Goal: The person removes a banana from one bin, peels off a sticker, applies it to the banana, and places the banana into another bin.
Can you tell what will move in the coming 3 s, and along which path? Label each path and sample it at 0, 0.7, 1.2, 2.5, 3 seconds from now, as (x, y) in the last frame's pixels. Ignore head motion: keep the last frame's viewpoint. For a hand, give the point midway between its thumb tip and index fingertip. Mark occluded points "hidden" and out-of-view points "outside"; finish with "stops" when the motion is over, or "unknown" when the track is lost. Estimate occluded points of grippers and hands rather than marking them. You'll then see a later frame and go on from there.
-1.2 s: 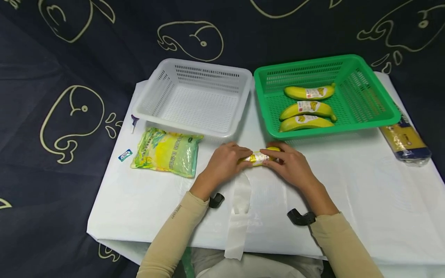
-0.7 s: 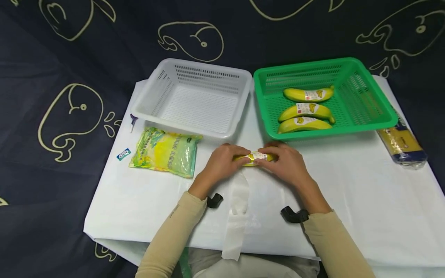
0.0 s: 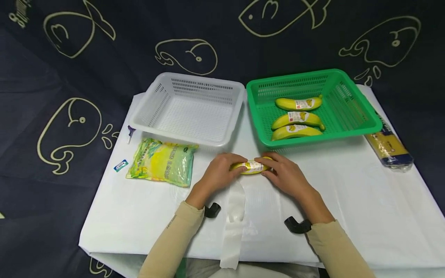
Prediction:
yellow banana with sticker: (253, 166) (256, 169) (257, 168) (282, 101) (286, 105)
left hand: (247, 166) (247, 170) (248, 172) (284, 110) (287, 111)
right hand: (260, 167) (313, 144) (330, 136) stops

